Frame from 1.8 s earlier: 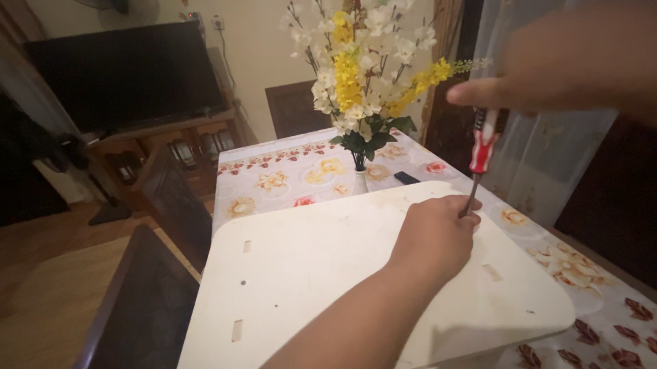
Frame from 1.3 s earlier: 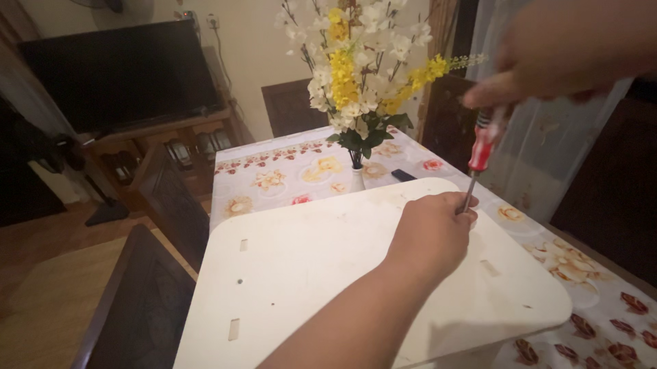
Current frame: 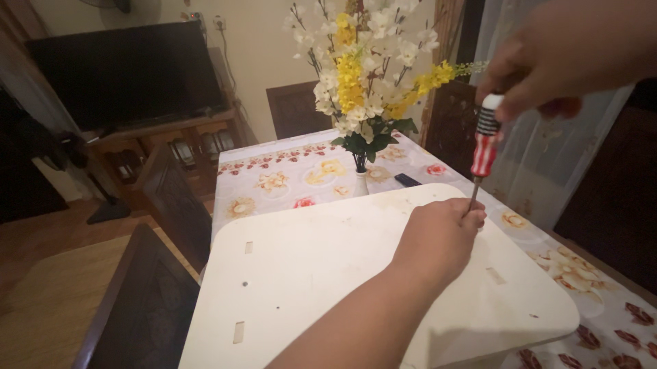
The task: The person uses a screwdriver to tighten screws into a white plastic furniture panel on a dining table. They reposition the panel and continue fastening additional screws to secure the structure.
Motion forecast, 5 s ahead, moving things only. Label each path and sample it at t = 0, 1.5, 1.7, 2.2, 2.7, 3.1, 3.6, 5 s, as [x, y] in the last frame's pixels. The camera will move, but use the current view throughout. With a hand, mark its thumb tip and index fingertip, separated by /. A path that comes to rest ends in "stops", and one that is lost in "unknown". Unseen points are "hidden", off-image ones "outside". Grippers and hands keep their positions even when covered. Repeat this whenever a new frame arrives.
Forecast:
flag-patterned screwdriver: [483, 153] [481, 157] [489, 155] [491, 147] [476, 162] [480, 159] [463, 146] [475, 166]
left hand: [479, 213]/[481, 215] [477, 218]/[478, 217] [478, 218]/[478, 215] [484, 219]/[482, 217] [481, 225]/[479, 219] [485, 223]/[483, 217] [480, 222]/[479, 217] [475, 228]/[469, 224]
right hand: [496, 119]/[503, 108] [503, 119]/[481, 108] [500, 114]/[526, 115] [501, 109]/[487, 91] [457, 121]/[502, 116] [491, 132]/[465, 100] [435, 158]/[456, 110] [481, 148]/[459, 105]

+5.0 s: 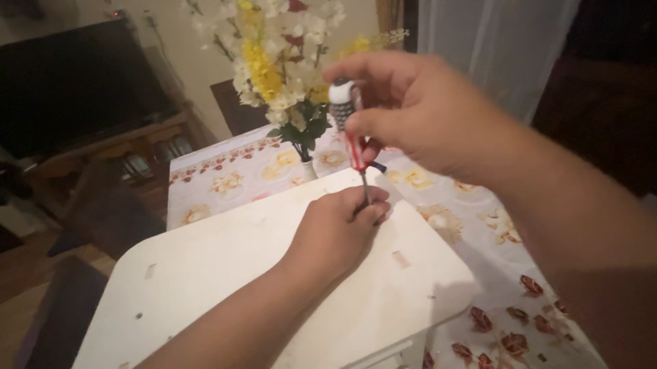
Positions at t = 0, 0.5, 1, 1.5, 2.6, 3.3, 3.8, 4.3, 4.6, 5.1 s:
flag-patterned screwdriver: [355, 147] [349, 139] [357, 148] [357, 144] [350, 136] [355, 131] [362, 141] [351, 135] [359, 137] [353, 137]
right hand: [353, 127]/[329, 84] [341, 135]/[325, 80] [329, 130]/[357, 82] [346, 125]/[327, 89] [310, 113]/[307, 52] [327, 114]/[327, 58] [324, 110]/[358, 67] [333, 118]/[327, 84] [326, 119]/[348, 78] [332, 127]/[336, 84]

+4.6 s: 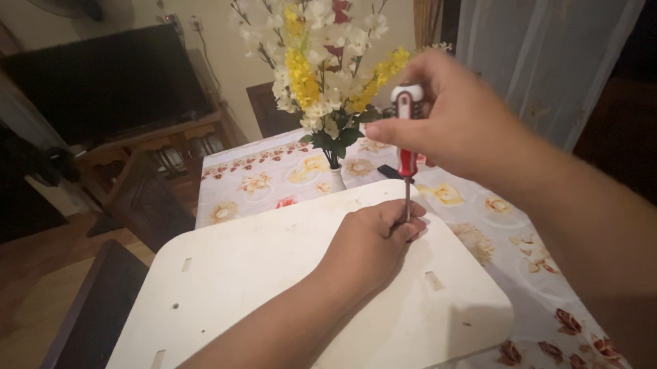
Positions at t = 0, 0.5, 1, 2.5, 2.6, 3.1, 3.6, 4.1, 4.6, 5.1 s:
right hand: [376, 135]/[400, 95] [382, 143]/[387, 100] [390, 125]/[373, 83] [392, 131]/[376, 88] [377, 140]/[376, 95] [383, 142]/[359, 93] [378, 151]/[358, 90] [374, 133]/[401, 105] [388, 134]/[361, 93] [389, 140]/[370, 74]

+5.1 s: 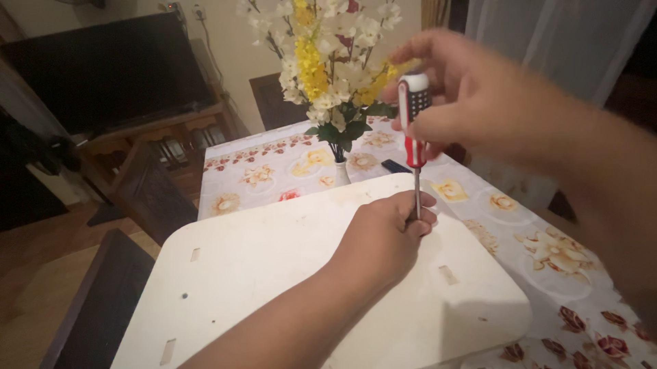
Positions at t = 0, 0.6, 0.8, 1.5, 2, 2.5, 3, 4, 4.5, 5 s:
flag-patterned screwdriver: [416, 146] [423, 148] [420, 143] [420, 146] [424, 146] [421, 144] [432, 151] [252, 244] [256, 242] [264, 256]
white plastic furniture unit: [314, 275] [314, 275] [314, 275] [314, 275] [314, 275] [314, 275] [314, 275] [324, 269] [297, 275] [282, 279]
left hand: [422, 227]/[430, 211] [423, 226]/[431, 209] [424, 224]/[432, 209] [424, 224]/[432, 207] [424, 223]/[432, 208] [424, 225]/[432, 209] [433, 215]/[432, 209] [195, 260]/[210, 268] [213, 329]/[217, 334] outside
right hand: [408, 131]/[389, 63] [390, 118]/[422, 88] [417, 114]/[393, 62] [404, 125]/[390, 70] [392, 118]/[420, 98] [426, 114]/[401, 55] [386, 107]/[435, 93] [230, 316]/[241, 293] [244, 316]/[255, 293] [275, 334]/[256, 313]

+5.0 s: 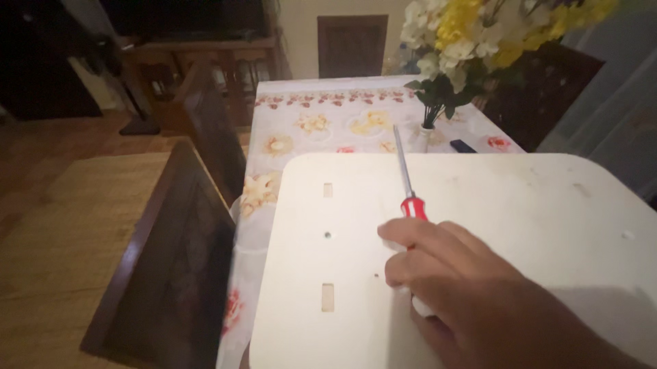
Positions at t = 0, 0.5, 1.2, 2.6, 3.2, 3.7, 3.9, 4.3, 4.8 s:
flag-patterned screwdriver: [415, 213] [418, 208] [431, 233] [336, 73] [337, 81] [315, 82] [314, 96] [319, 93] [327, 101]
small metal screw: hidden hidden [338, 209] [333, 210] [327, 208] [322, 206] [322, 211] stops
left hand: [274, 312]/[267, 321] [211, 229]/[210, 227] [331, 214]/[328, 204] [328, 223]/[323, 211] [329, 219]/[322, 207] [326, 221]/[321, 212] [329, 223]/[323, 213] [333, 223]/[327, 215] [330, 224]/[326, 218]
right hand: [417, 312]/[402, 281] [420, 305]/[403, 260] [439, 279]/[415, 239] [330, 33]/outside [334, 44]/outside [311, 47]/outside [292, 74]/[304, 4] [305, 47]/outside [288, 54]/[323, 14]

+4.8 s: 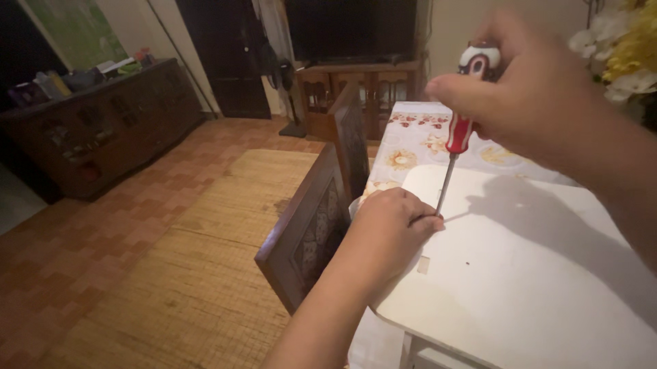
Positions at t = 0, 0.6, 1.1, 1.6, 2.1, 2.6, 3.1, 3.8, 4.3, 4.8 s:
flag-patterned screwdriver: [461, 129] [443, 135] [458, 131] [462, 116] [466, 132] [495, 123] [478, 119] [476, 107] [473, 114] [472, 126]
small metal screw: [438, 214] [441, 207] [446, 207] [445, 210] [455, 208] [452, 206] [446, 204] [448, 201] [449, 196] [453, 200]
left hand: [440, 224]/[436, 221] [442, 219]/[436, 215] [443, 217]/[433, 211] [443, 220]/[438, 215] [452, 217]/[446, 217] [456, 215]/[453, 217] [453, 214]/[452, 217] [449, 216]/[452, 219] [457, 215]/[458, 214] [457, 216]/[462, 215]
right hand: [439, 94]/[473, 67] [417, 112]/[434, 61] [445, 134]/[452, 50] [424, 115]/[470, 53] [457, 138]/[463, 89] [468, 111]/[519, 31] [456, 96]/[514, 59] [462, 82]/[479, 37] [450, 88]/[478, 15] [450, 82]/[490, 55]

